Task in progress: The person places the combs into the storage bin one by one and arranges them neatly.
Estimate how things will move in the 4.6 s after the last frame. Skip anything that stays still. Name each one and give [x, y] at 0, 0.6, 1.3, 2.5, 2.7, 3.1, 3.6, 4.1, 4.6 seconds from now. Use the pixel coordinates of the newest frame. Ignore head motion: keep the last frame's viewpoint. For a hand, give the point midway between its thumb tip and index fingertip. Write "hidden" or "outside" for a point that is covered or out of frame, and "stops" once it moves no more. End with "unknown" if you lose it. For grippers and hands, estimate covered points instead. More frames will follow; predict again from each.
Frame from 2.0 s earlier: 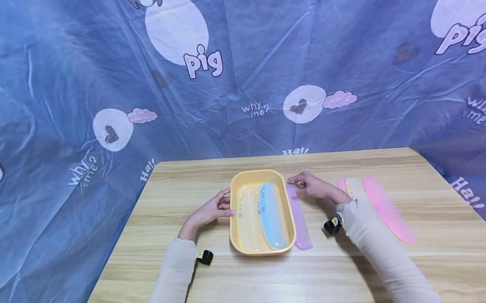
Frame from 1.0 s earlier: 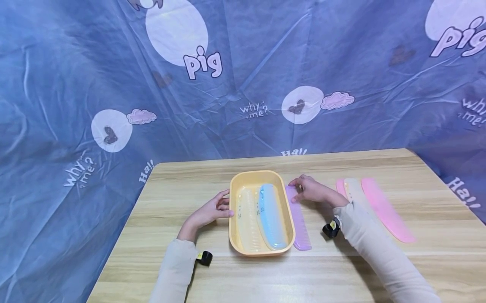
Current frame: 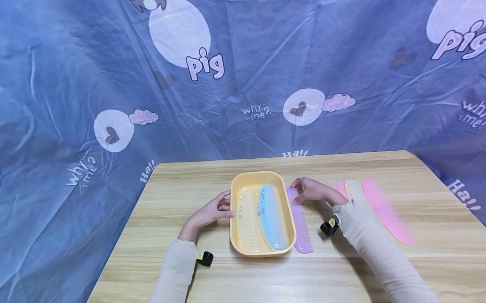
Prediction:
purple comb: [300, 221] [301, 221] [302, 226] [302, 228] stops
right hand: [299, 198] [298, 198] [302, 202] [305, 202] [305, 203] [307, 204] [308, 204] [312, 205] [313, 206]

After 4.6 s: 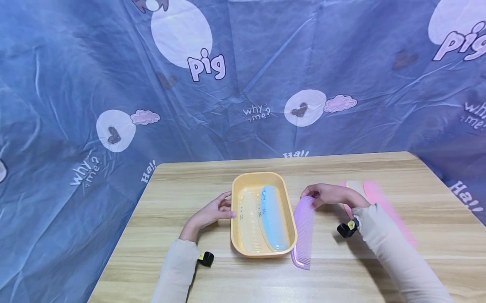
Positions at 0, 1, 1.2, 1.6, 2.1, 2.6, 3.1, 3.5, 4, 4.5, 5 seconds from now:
purple comb: [304, 231] [305, 214] [306, 212] [307, 206] [294, 204] [267, 206] [255, 210] [251, 213] [246, 216] stops
right hand: [314, 206] [318, 187] [320, 184] [321, 175] [305, 171] [280, 174] [266, 179] [259, 184] [255, 188] [254, 191] [255, 192]

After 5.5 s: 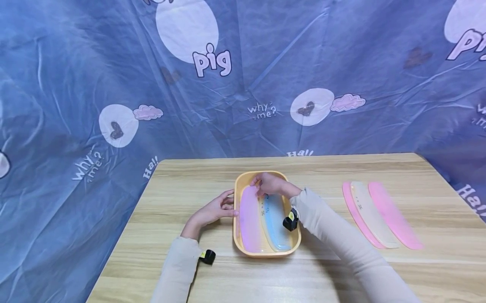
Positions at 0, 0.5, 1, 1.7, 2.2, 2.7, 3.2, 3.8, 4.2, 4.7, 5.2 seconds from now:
cream white comb: [371, 214] [371, 214] [371, 214] [371, 214] [371, 214] [371, 214] [371, 214] [371, 214] [371, 214] [378, 221] [372, 228]
right hand: [259, 192] [258, 187] [275, 174] [308, 160] [324, 158] [342, 161] [357, 168] [362, 179] [360, 183] [360, 187] [360, 192]

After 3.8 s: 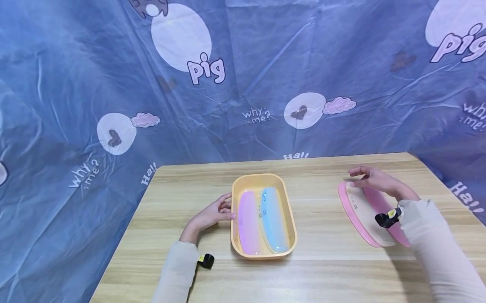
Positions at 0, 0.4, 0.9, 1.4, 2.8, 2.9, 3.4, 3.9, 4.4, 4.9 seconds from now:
cream white comb: [365, 214] [365, 214] [365, 214] [364, 218] [355, 216] [353, 214] [342, 209] [331, 205] [310, 203] [290, 205]
right hand: [356, 179] [355, 183] [355, 187] [355, 192] [356, 185] [355, 183] [344, 177] [333, 170] [310, 169] [290, 172]

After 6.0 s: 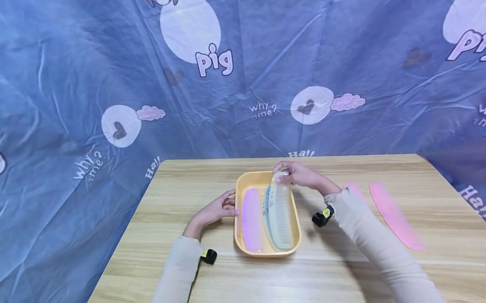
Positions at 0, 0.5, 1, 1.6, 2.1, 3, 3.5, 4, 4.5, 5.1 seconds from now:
pink comb: [353, 188] [353, 188] [353, 188] [353, 188] [353, 188] [353, 188] [353, 188] [353, 188] [353, 188] [363, 214]
right hand: [280, 179] [283, 182] [284, 181] [281, 176] [285, 173] [314, 168] [332, 172] [348, 177] [358, 181] [359, 187]

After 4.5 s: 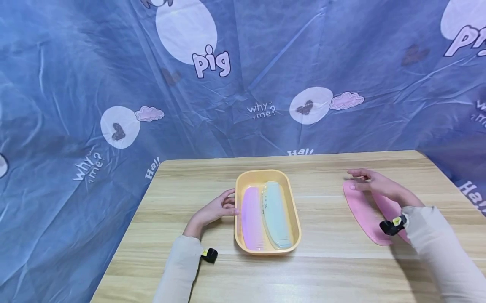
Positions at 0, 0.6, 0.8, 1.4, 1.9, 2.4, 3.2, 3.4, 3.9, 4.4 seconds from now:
pink comb: [363, 214] [362, 213] [363, 213] [364, 214] [360, 218] [359, 222] [359, 220] [358, 219] [351, 209] [339, 201]
right hand: [357, 180] [358, 186] [358, 188] [357, 189] [357, 193] [358, 194] [357, 192] [355, 190] [353, 178] [346, 170]

